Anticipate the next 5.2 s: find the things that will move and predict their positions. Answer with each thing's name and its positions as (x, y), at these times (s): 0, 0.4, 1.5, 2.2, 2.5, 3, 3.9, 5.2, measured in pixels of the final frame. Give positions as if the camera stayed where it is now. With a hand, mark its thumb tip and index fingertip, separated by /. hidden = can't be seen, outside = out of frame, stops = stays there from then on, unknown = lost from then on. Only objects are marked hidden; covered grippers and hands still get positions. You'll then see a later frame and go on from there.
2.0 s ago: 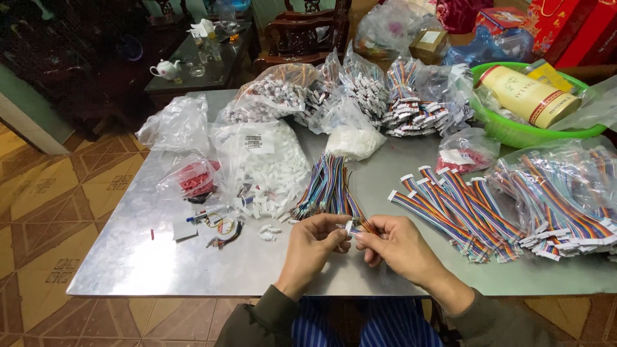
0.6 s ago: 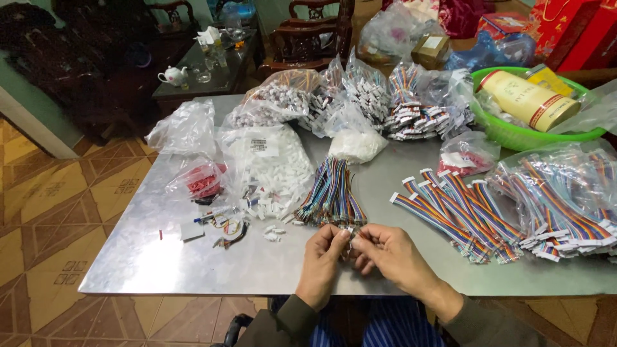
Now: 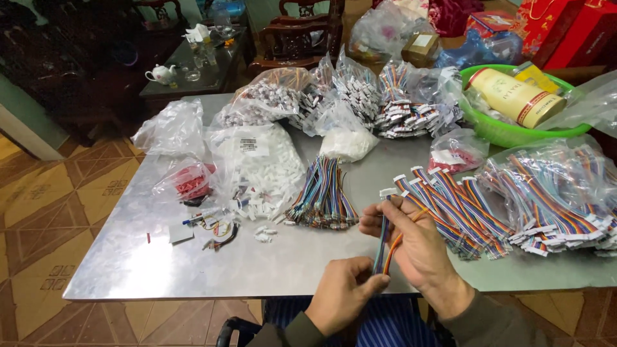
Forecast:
rainbow ribbon cable: (386, 243) (350, 221) (367, 284) (374, 284) (381, 280) (389, 277) (391, 283) (385, 280)
left hand: (388, 277)/(369, 285) (362, 251)/(358, 262) (356, 237)/(349, 244) (347, 236)/(345, 243) (350, 238)/(348, 242) (339, 235)/(342, 229) (349, 242)/(348, 232) (348, 240)/(346, 232)
right hand: (385, 207)/(379, 207) (353, 243)/(355, 250) (353, 245)/(354, 254) (351, 244)/(354, 256) (356, 239)/(356, 248) (360, 234)/(354, 238) (360, 235)/(361, 245) (353, 240)/(356, 250)

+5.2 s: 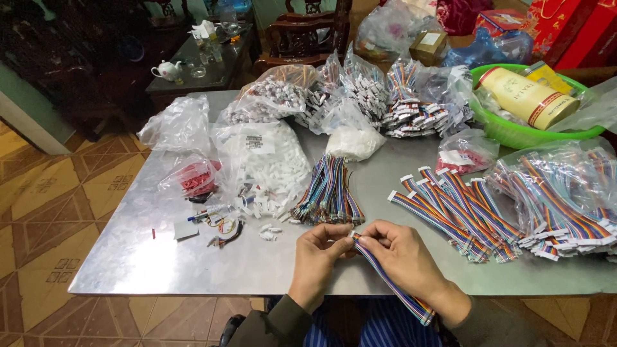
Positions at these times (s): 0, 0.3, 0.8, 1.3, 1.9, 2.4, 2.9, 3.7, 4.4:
rainbow ribbon cable: (390, 280) (388, 280) (386, 282) (363, 241) (425, 222) (420, 223) (414, 226) stops
rainbow ribbon cable: hidden hidden hidden hidden hidden (349, 204) (348, 193) (335, 180) (371, 226)
left hand: (353, 239)/(350, 231) (352, 239)/(348, 233) (354, 241)/(351, 233) (348, 236)/(343, 231) (345, 233)/(346, 231) (343, 231)/(344, 227) (345, 231)/(341, 212) (347, 232)/(348, 221) (368, 261)/(370, 261)
right hand: (358, 239)/(361, 249) (357, 240)/(355, 249) (357, 239)/(362, 250) (363, 245)/(365, 253) (400, 200)/(406, 211) (347, 209)/(352, 200) (366, 171)/(362, 171) (318, 149)/(316, 146) (355, 262)/(358, 207)

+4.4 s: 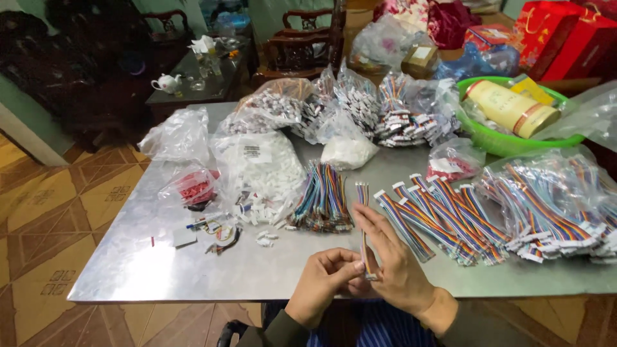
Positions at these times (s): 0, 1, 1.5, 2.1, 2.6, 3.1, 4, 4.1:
rainbow ribbon cable: (366, 231) (351, 229) (355, 230) (359, 235) (367, 238) stops
left hand: (363, 265)/(366, 265) (354, 262)/(349, 269) (355, 263)/(349, 268) (355, 267)/(348, 273) (360, 275)/(354, 278) stops
right hand: (351, 266)/(353, 212) (352, 257)/(352, 262) (353, 257)/(354, 263) (350, 263)/(345, 257) (352, 266)/(356, 262) (350, 267)/(362, 268) (350, 260)/(348, 259) (352, 258)/(352, 258)

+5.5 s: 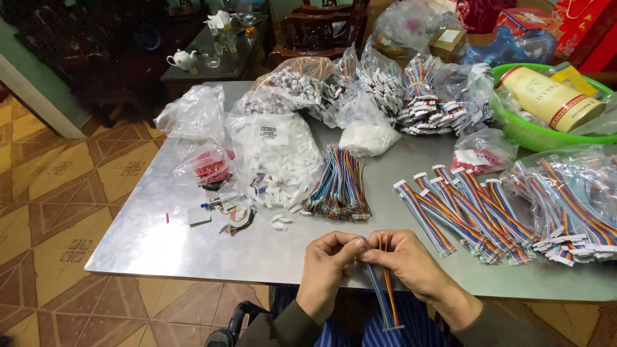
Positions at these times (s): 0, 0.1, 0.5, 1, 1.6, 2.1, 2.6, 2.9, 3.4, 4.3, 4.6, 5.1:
rainbow ribbon cable: (384, 285) (382, 285) (370, 245) (389, 260) (399, 252) (394, 245) (383, 232) (383, 234) (380, 233) (378, 235) stops
small white connector housing: hidden hidden hidden hidden hidden (347, 222) (355, 227) (357, 228) (359, 232) stops
left hand: (363, 241)/(362, 246) (365, 245)/(361, 247) (355, 234)/(354, 248) (307, 215)/(302, 209) (339, 223)/(343, 225) (352, 227)/(350, 220) (351, 223)/(358, 215) (353, 225)/(360, 217) (356, 228)/(363, 220) (357, 235)/(362, 224) stops
right hand: (358, 253)/(376, 259) (357, 255)/(373, 261) (361, 248)/(363, 254) (362, 235)/(364, 244) (371, 233)/(379, 245) (371, 232)/(371, 241) (368, 236)/(373, 246) (368, 237)/(377, 247) (368, 237)/(379, 252) (370, 236)/(374, 249) stops

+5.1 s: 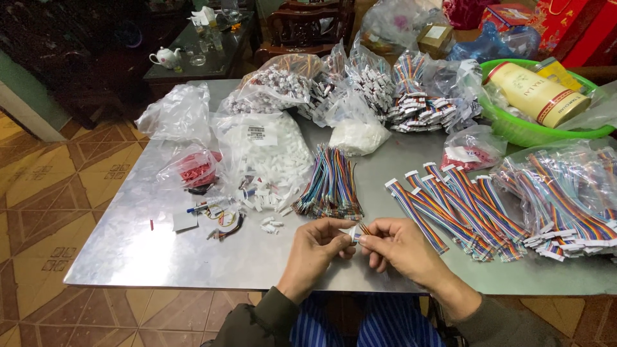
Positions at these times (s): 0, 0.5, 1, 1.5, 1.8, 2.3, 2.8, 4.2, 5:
rainbow ribbon cable: (367, 234) (361, 236) (362, 239) (370, 249) (370, 250) (375, 262) (365, 214) (387, 235) (379, 284)
small white connector housing: (353, 232) (350, 227) (349, 229) (350, 230) (352, 232) (355, 221) (355, 167) (387, 187) (335, 244)
left hand: (352, 235)/(356, 225) (349, 228)/(348, 240) (344, 229)/(344, 246) (344, 229)/(343, 245) (350, 232)/(349, 247) (345, 228)/(351, 239) (375, 251)/(374, 260) (388, 283)/(377, 286) (361, 238)/(352, 242)
right hand: (359, 239)/(364, 250) (355, 239)/(356, 247) (352, 237)/(354, 246) (350, 238)/(354, 250) (354, 239)/(356, 250) (354, 231)/(352, 238) (378, 211)/(369, 217) (393, 204)/(394, 206) (359, 248)/(360, 253)

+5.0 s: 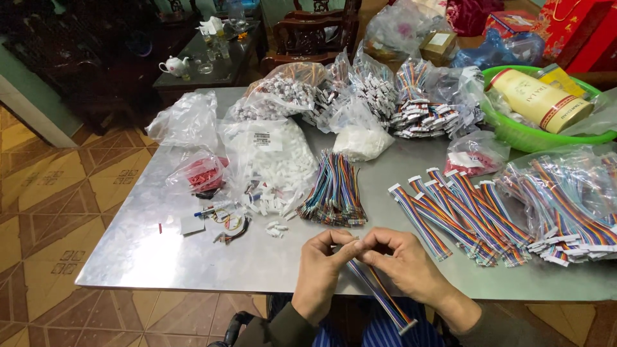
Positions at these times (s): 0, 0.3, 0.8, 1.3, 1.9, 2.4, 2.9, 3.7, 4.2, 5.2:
rainbow ribbon cable: (381, 289) (386, 285) (389, 274) (393, 283) (395, 282) (395, 288) (393, 287) (433, 247) hidden hidden
small white connector housing: (337, 250) (340, 245) (351, 246) (351, 240) (352, 240) (356, 238) (358, 241) (392, 212) hidden hidden
rainbow ribbon cable: hidden hidden hidden hidden hidden hidden hidden hidden (351, 190) (364, 204)
left hand: (363, 243)/(355, 247) (357, 240)/(350, 246) (356, 242)/(357, 234) (349, 238)/(352, 234) (349, 237)/(352, 234) (357, 246)/(355, 235) (355, 243)/(352, 236) (352, 234)/(351, 227) (352, 234)/(353, 232) (351, 228)/(358, 235)
right hand: (362, 253)/(363, 258) (360, 250)/(365, 257) (369, 235)/(367, 240) (366, 243)/(362, 247) (366, 244)/(363, 247) (369, 244)/(370, 251) (362, 244)/(366, 256) (400, 216)/(397, 217) (345, 204)/(355, 196) (368, 231)/(370, 236)

